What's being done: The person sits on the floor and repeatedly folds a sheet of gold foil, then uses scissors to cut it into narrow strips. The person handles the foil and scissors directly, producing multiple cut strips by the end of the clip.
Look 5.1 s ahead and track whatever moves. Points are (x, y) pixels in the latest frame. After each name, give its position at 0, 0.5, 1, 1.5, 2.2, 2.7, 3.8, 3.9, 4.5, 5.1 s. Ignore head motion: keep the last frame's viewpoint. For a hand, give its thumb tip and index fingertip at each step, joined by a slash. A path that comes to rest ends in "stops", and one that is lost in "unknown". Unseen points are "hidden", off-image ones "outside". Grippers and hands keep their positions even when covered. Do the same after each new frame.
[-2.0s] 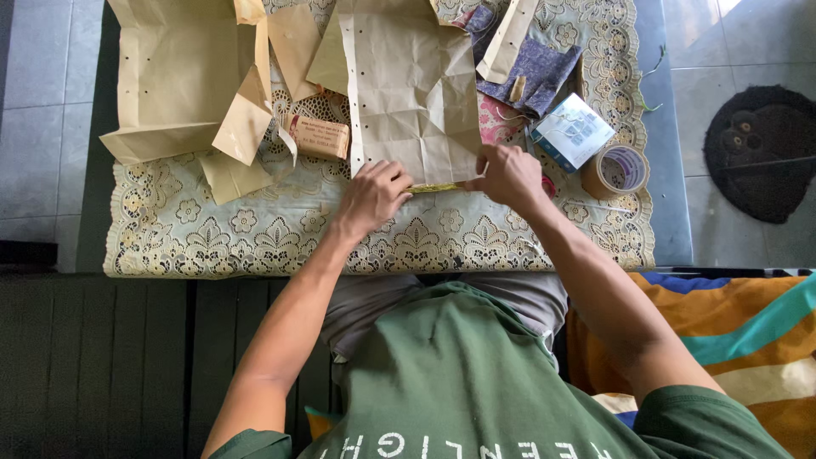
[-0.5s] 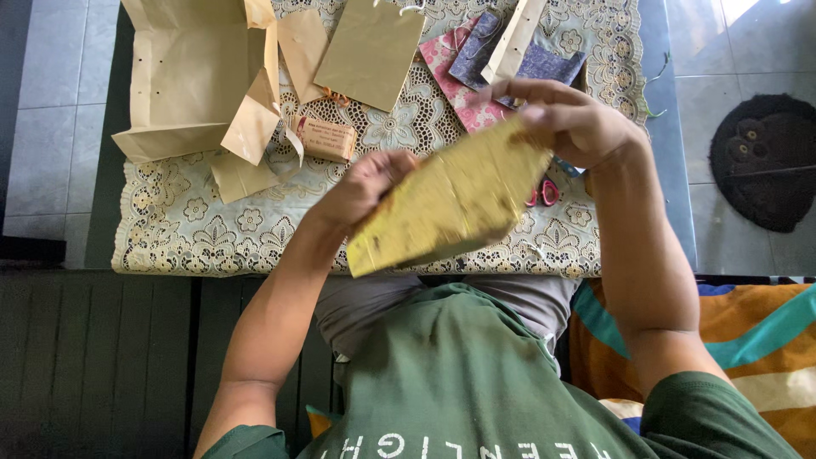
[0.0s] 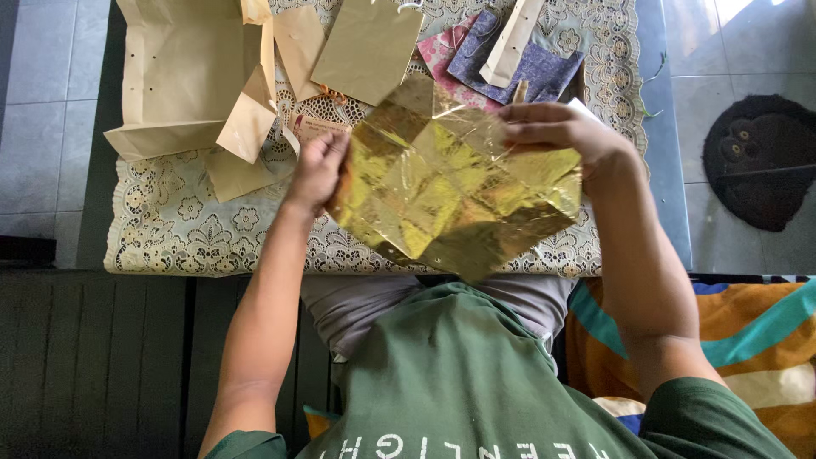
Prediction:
gold foil sheet with tan paper backing: (456, 182) (478, 209) (477, 212) (467, 232) (470, 228) (460, 216) (458, 212) (457, 211) (459, 216) (463, 221)
left hand: (347, 136)/(354, 152) (378, 171)/(374, 178) (375, 167)/(368, 172) (373, 171)/(373, 170) (371, 185)/(370, 179) (390, 191)/(372, 156) (414, 199)/(392, 157) stops
right hand: (518, 133)/(505, 115) (531, 162)/(523, 132) (521, 184)/(525, 153) (392, 145)/(384, 138) (409, 148)/(408, 140) (416, 153)/(407, 134) (418, 149)/(409, 127) (416, 145)/(408, 126) (425, 149)/(411, 123) (396, 150)/(401, 150)

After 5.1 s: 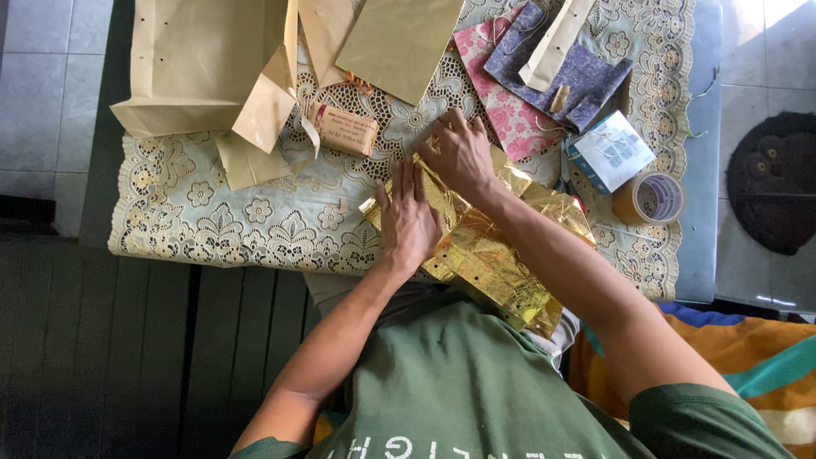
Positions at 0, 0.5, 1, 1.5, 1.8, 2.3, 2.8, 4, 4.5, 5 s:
gold foil sheet with tan paper backing: (482, 229) (489, 231) (491, 229) (492, 228) (492, 226) (493, 228) (494, 227) (491, 227) (488, 234) (493, 187)
left hand: (431, 203)/(413, 161) (433, 199)/(404, 161) (442, 209)/(395, 164) (436, 225)/(387, 169) (420, 239)/(364, 197) (435, 231)/(375, 184) (432, 232)/(376, 187) (412, 200)/(375, 184) (399, 177)/(393, 172) (390, 144)/(387, 147)
right hand: (418, 147)/(423, 147) (415, 140)/(438, 113) (402, 157)/(436, 124) (395, 169)/(435, 123) (390, 176)/(436, 124) (379, 193)/(433, 129) (409, 149)/(437, 132) (453, 111)/(434, 113) (439, 136)/(436, 130) (510, 159)/(516, 97)

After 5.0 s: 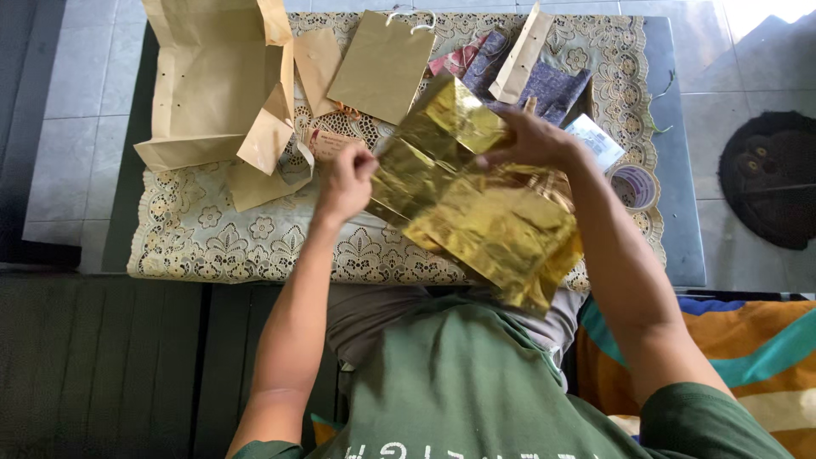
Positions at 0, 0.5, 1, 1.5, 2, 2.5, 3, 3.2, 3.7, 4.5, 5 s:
gold foil sheet with tan paper backing: (469, 191) (408, 138) (407, 113) (465, 145) (453, 120) (395, 98) (415, 105) (420, 103) (423, 109) (422, 111) (418, 103)
left hand: (373, 162)/(371, 165) (275, 136)/(261, 138) (345, 194)/(343, 191) (417, 237)/(419, 232) (413, 232)/(414, 229) (411, 187)/(408, 184) (415, 192)/(411, 190) (417, 202)/(413, 193) (425, 195)/(423, 193) (423, 189)/(416, 187) (432, 180)/(427, 180)
right hand: (478, 163)/(480, 112) (491, 135)/(492, 134) (468, 34)/(469, 22) (524, 74)/(512, 67) (523, 75)/(527, 38) (455, 198)/(452, 171) (460, 191)/(450, 183) (462, 196)/(449, 188) (460, 195)/(455, 190) (454, 186)/(464, 180) (457, 178)/(462, 169)

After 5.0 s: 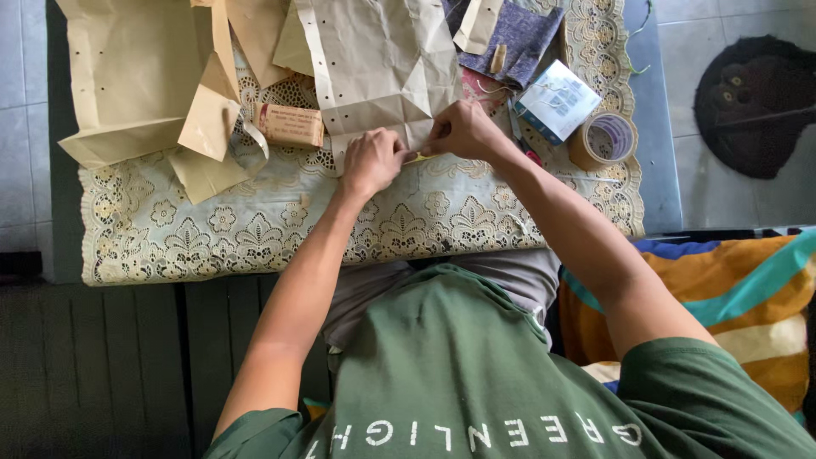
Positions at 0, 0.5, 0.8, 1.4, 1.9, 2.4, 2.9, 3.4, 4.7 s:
gold foil sheet with tan paper backing: (383, 66) (390, 70) (388, 72) (394, 74) stops
left hand: (405, 152)/(400, 152) (419, 159)/(405, 158) (417, 163)/(401, 161) (419, 165)/(400, 167) (417, 168)/(399, 166) (417, 167)/(402, 166) (403, 158)/(397, 157) (393, 169)/(387, 165) (373, 170)/(365, 167)
right hand: (432, 148)/(437, 138) (456, 156)/(468, 146) (456, 161)/(472, 148) (456, 165)/(473, 151) (465, 162)/(474, 142) (461, 163)/(474, 141) (439, 161)/(431, 162) (426, 166)/(431, 161) (403, 164)/(399, 167)

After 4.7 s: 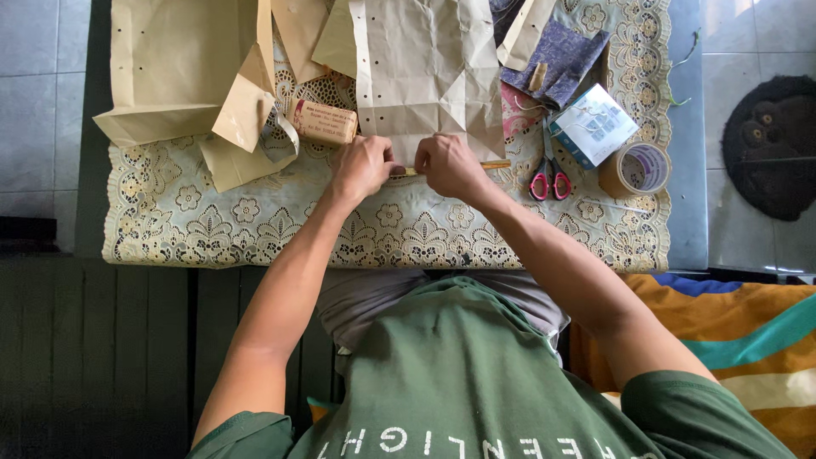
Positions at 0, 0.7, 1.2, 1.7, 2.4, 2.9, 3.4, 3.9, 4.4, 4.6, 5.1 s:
left hand: (395, 166)/(387, 162) (387, 168)/(380, 164) (384, 167)/(373, 166) (382, 169)/(372, 167) (378, 171)/(356, 165) (414, 200)/(397, 181) (427, 210)/(390, 172) (420, 209)/(378, 177) (436, 173)/(435, 179) (444, 173)/(437, 171) (428, 163)/(435, 163)
right hand: (426, 163)/(422, 166) (413, 169)/(422, 166) (409, 171)/(426, 170) (403, 172)/(428, 168) (404, 172)/(428, 166) (415, 167)/(429, 166) (464, 168)/(481, 167) (489, 173)/(515, 164) (484, 172)/(513, 159) (487, 162)/(493, 156) (456, 175)/(456, 166)

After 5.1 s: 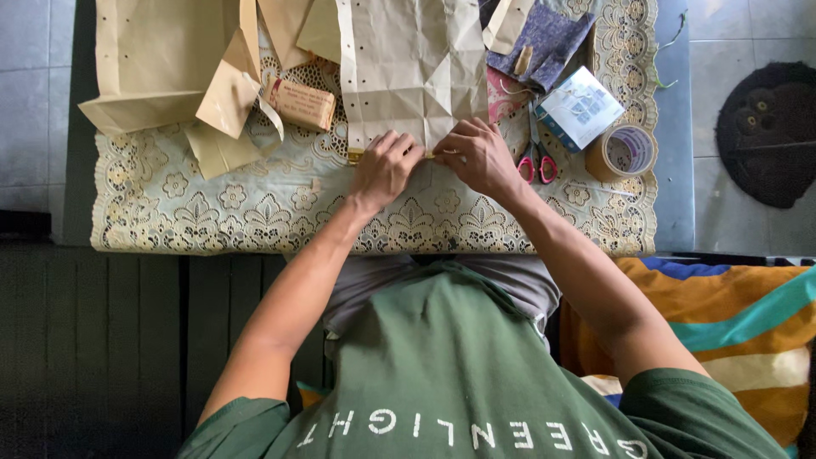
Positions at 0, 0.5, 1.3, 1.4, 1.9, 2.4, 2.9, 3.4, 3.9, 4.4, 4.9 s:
gold foil sheet with tan paper backing: (414, 68) (410, 58) (415, 84) (409, 119) (425, 124) (463, 192) (460, 209) (454, 203) (429, 197) (427, 206) (429, 203)
left hand: (412, 149)/(419, 150) (420, 138)/(418, 144) (325, 72)/(333, 81) (332, 80)/(334, 90) (336, 101)/(335, 105) (380, 102)/(380, 110) (400, 129)/(399, 127) (362, 134)/(369, 130) (368, 113)/(372, 118) (361, 149)/(369, 144) (409, 158)/(398, 126)
right hand: (439, 160)/(439, 152) (472, 141)/(473, 116) (504, 40)/(512, 34) (490, 33)/(496, 18) (487, 92)/(495, 40) (482, 104)/(483, 57) (413, 120)/(419, 115) (412, 104)/(418, 104) (430, 101)/(424, 99) (428, 129)/(416, 117) (433, 132)/(415, 110)

